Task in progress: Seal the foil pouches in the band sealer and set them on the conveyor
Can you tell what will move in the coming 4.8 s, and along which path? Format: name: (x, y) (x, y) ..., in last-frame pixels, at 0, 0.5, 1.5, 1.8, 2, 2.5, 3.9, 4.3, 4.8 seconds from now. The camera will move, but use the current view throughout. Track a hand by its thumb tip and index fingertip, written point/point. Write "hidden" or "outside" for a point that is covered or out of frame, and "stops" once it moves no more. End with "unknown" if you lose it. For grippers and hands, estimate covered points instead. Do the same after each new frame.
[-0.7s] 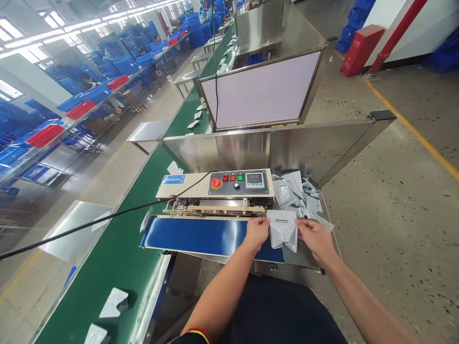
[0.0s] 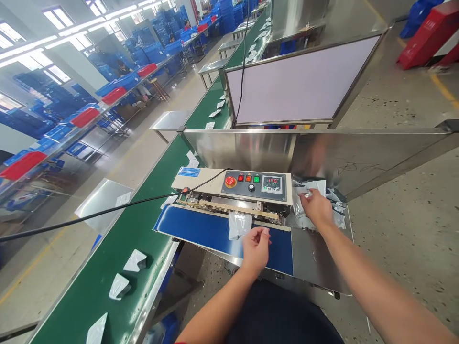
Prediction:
silver foil pouch: (303, 199) (325, 233) (252, 230) (217, 224) (217, 224) (217, 224) (217, 224) (217, 224) hidden
silver foil pouch: hidden hidden (313, 194) (313, 194) (313, 194) (301, 227) (159, 208) stops
silver foil pouch: hidden hidden hidden hidden hidden hidden hidden (164, 209) (151, 215)
left hand: (269, 227)/(269, 234) (308, 231)/(309, 230) (257, 223)/(256, 235) (219, 224)/(220, 227) (221, 222)/(223, 225) (304, 237)/(310, 234) (154, 217)/(155, 210) (164, 207)/(168, 206) (163, 221)/(168, 216)
right hand: (302, 194)/(305, 193) (324, 238)/(325, 243) (276, 231)/(279, 238) (317, 213)/(321, 220) (317, 190)/(322, 194) (314, 233)/(310, 231) unknown

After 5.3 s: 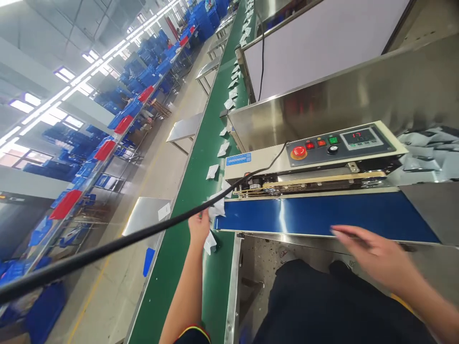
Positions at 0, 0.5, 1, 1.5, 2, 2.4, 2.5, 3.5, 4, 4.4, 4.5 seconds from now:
silver foil pouch: (204, 216) outside outside outside (415, 169) (361, 175) (361, 175) (361, 175) hidden hidden hidden
silver foil pouch: hidden (386, 231) (394, 235) (457, 249) (413, 242) (401, 218) (395, 215) (310, 189) stops
bunch of foil pouches: hidden hidden hidden hidden hidden hidden hidden hidden (209, 207) (217, 197) hidden
left hand: (208, 207)/(210, 210) (357, 190)/(349, 210) (430, 186)/(411, 182) (399, 183)/(396, 204) (359, 200)/(346, 193) (424, 195)/(428, 199) (417, 193)/(421, 203) (237, 233)/(241, 233) (213, 277)/(221, 273) outside outside
right hand: (338, 230)/(332, 230) (422, 199)/(419, 213) (458, 196)/(433, 204) (448, 187)/(454, 198) (415, 183)/(403, 192) outside/(432, 181) outside/(442, 203) (351, 209)/(355, 214) (202, 206)/(208, 203) (215, 196)/(215, 190) unknown

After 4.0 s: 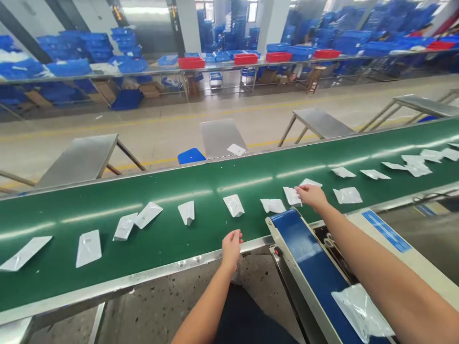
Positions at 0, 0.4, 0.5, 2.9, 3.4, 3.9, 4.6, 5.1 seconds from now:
bunch of foil pouches: (292, 195) (290, 193) hidden hidden hidden (197, 257) outside hidden
bunch of foil pouches: hidden hidden hidden (132, 261) (125, 271) (126, 247) outside hidden
left hand: (240, 227)/(241, 231) (180, 260)/(182, 265) (172, 242)/(173, 245) (122, 268)/(121, 269) (119, 274)/(116, 250) (129, 244)/(124, 249) outside unknown

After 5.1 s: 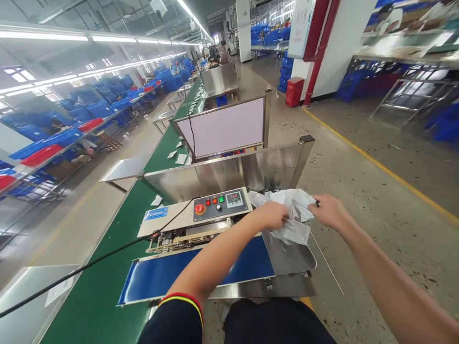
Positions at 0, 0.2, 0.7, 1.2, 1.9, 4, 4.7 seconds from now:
bunch of foil pouches: (298, 203) (283, 201) (282, 202) (270, 202) (278, 207) stops
bunch of foil pouches: (290, 230) (281, 229) (282, 249) (257, 261) (276, 245) (224, 253) (224, 253)
left hand: (285, 225)/(292, 226) (274, 221)/(279, 220) (276, 240)/(280, 239) (251, 253)/(251, 251) (275, 250)/(276, 246) (258, 246)/(265, 247) (254, 237)/(260, 244)
right hand: (316, 207)/(317, 214) (288, 203)/(285, 205) (284, 234)/(268, 224) (271, 209)/(275, 199) (271, 260)/(274, 243) (269, 240)/(268, 240) (271, 238)/(276, 245)

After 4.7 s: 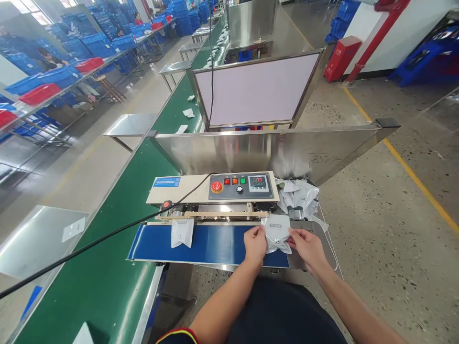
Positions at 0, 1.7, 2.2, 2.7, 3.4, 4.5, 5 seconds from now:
silver foil pouch: (277, 234) (156, 228) (156, 228) (156, 228) hidden hidden hidden
silver foil pouch: hidden (251, 247) (147, 247) (147, 247) (147, 247) hidden hidden
silver foil pouch: hidden (94, 311) (107, 296) (118, 286) (279, 252) (259, 234) (220, 232)
left hand: (265, 223)/(269, 230) (252, 222)/(254, 231) (127, 297)/(110, 302) (113, 285)/(111, 295) (271, 242)/(272, 244) (244, 228)/(245, 230) (289, 231)/(285, 217)
right hand: (284, 228)/(286, 234) (275, 225)/(277, 229) unknown

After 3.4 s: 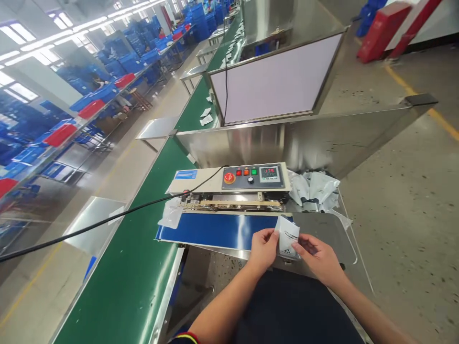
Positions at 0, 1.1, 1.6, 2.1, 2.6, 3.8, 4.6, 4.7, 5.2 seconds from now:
silver foil pouch: (288, 237) (271, 223) (233, 220) (233, 220) (233, 220) hidden hidden hidden hidden
silver foil pouch: hidden hidden (320, 210) (309, 232) (300, 226) (173, 209) (173, 209) (173, 209) hidden
silver foil pouch: hidden hidden hidden hidden hidden (302, 223) (276, 221) (269, 222) (233, 218)
silver foil pouch: hidden hidden hidden (324, 190) (324, 190) (324, 190) (324, 190) (324, 190) (326, 219)
left hand: (283, 231)/(285, 235) (256, 217)/(257, 220) (302, 222)/(299, 208) (298, 223)/(303, 228) (289, 213)/(290, 226) (300, 225)/(294, 217) (263, 213)/(267, 220) (253, 216)/(254, 217) (318, 226)/(316, 212)
right hand: (292, 243)/(292, 242) (306, 209)/(310, 208) (325, 207)/(324, 207) (310, 227)/(309, 228) (314, 219)/(316, 227) (311, 226)/(307, 231) (298, 210)/(298, 216) (311, 205)/(315, 206) (334, 214)/(351, 223)

